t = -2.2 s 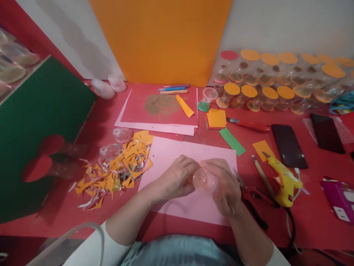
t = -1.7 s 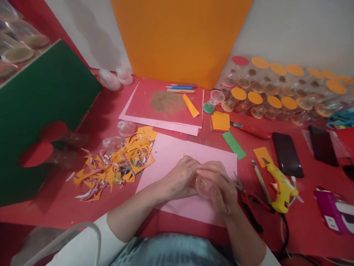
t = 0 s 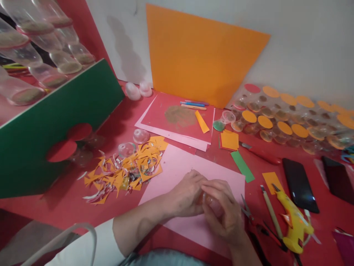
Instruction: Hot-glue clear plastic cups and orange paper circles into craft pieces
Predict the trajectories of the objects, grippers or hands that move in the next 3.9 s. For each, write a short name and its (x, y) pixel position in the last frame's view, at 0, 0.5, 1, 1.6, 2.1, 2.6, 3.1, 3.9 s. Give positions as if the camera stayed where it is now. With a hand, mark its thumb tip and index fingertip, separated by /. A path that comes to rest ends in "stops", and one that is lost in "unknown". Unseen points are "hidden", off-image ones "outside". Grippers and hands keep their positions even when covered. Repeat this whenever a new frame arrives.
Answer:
left hand: (209, 205)/(208, 199) (209, 203)/(206, 198) (208, 207)/(207, 195) (208, 207)/(208, 193) (204, 202)/(211, 188) (207, 200)/(207, 191) (208, 200)/(208, 188) (204, 199)/(205, 193)
right hand: (207, 202)/(202, 189) (206, 201)/(202, 190) (206, 203)/(202, 189) (206, 203)/(200, 193) (216, 206)/(213, 185) (210, 197)/(201, 185) (211, 203)/(208, 181) (202, 199)/(199, 181)

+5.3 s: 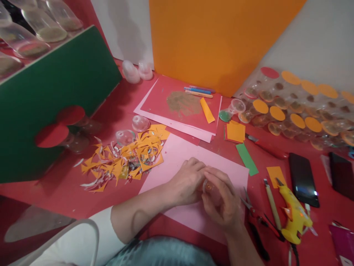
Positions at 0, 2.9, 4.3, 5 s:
clear plastic cup hourglass with orange square base: (210, 189) (211, 181) (225, 178) (245, 176)
left hand: (202, 190)/(205, 184) (209, 186)/(209, 178) (196, 172)/(199, 171) (196, 166)/(196, 168)
right hand: (206, 191)/(204, 173) (274, 204)/(260, 186) (221, 175)/(224, 164) (270, 172)/(257, 164)

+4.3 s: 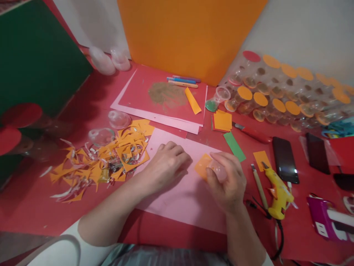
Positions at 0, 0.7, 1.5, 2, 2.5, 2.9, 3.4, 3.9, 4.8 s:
clear plastic cup hourglass with orange square base: (212, 169) (233, 164) (218, 170) (228, 166) (231, 163) (229, 163) (230, 164) (228, 165) (227, 166)
left hand: (185, 167)/(188, 165) (185, 161)/(185, 162) (185, 182)/(190, 176) (181, 187)/(185, 177) (203, 184)/(209, 172) (172, 172)/(173, 154) (208, 183)/(208, 163) (184, 177)/(184, 158) (154, 175)/(152, 155)
right hand: (209, 167)/(210, 156) (255, 158)/(243, 151) (219, 161)/(218, 153) (246, 160)/(241, 151) (260, 156)/(241, 153) (254, 155)/(238, 153) (254, 155)/(240, 153) (251, 155)/(238, 153) (248, 154)/(237, 153)

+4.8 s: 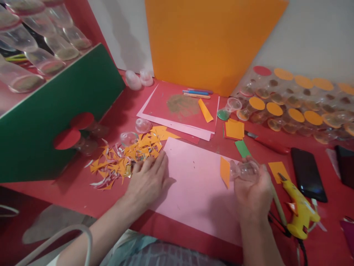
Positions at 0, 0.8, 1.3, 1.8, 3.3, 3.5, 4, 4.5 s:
clear plastic cup hourglass with orange square base: (238, 171) (237, 171) (229, 175) (220, 174) (217, 172) (217, 173) (208, 169) (208, 170)
left hand: (169, 174)/(167, 157) (170, 171)/(168, 156) (197, 201)/(195, 178) (211, 180)/(212, 167) (213, 176)/(214, 169) (210, 175)/(207, 166) (209, 178)/(208, 167) (205, 175)/(207, 170)
right hand: (261, 161)/(249, 160) (260, 160)/(248, 160) (240, 174)/(240, 162) (211, 171)/(215, 157) (214, 177)/(221, 153) (240, 181)/(242, 156) (208, 182)/(212, 159) (206, 179)/(206, 161)

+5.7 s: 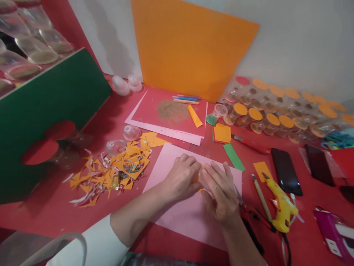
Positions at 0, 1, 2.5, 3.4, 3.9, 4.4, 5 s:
clear plastic cup hourglass with orange square base: (201, 178) hidden (213, 180) (209, 180) stops
green paper strip: (234, 157) (234, 157) (234, 157) (228, 148) stops
left hand: (201, 182)/(199, 176) (191, 177)/(195, 175) (197, 182)/(201, 169) (191, 184)/(203, 159) stops
right hand: (203, 188)/(201, 172) (203, 183)/(197, 169) (233, 172)/(232, 157) (229, 154)/(233, 150) (229, 156)/(231, 149) (228, 155)/(229, 149) (232, 154)/(230, 149)

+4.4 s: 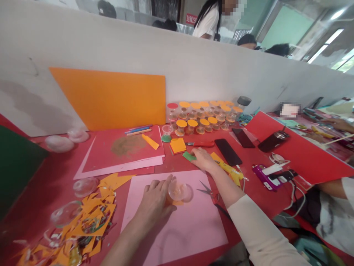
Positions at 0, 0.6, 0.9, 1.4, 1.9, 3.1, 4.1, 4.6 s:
green paper strip: (189, 157) (190, 157) (189, 150) (178, 160) (166, 158) (86, 152) (104, 152) (108, 152)
folded orange paper scoop: (150, 142) (150, 142) (150, 142) (150, 142) (150, 142) (148, 144) (139, 151) (132, 151)
left hand: (167, 206)/(172, 177) (169, 207)/(173, 178) (171, 208)/(172, 178) (157, 173)/(155, 163) (158, 156)/(150, 160) (98, 150)/(97, 147) (108, 154)/(109, 148) (111, 155)/(111, 148)
right hand: (191, 162)/(190, 156) (193, 160)/(190, 157) (192, 155)/(187, 152) (179, 158)/(172, 160) (172, 159)/(170, 160) (156, 150)/(153, 148) (150, 149)/(146, 151) (143, 149)/(139, 152)

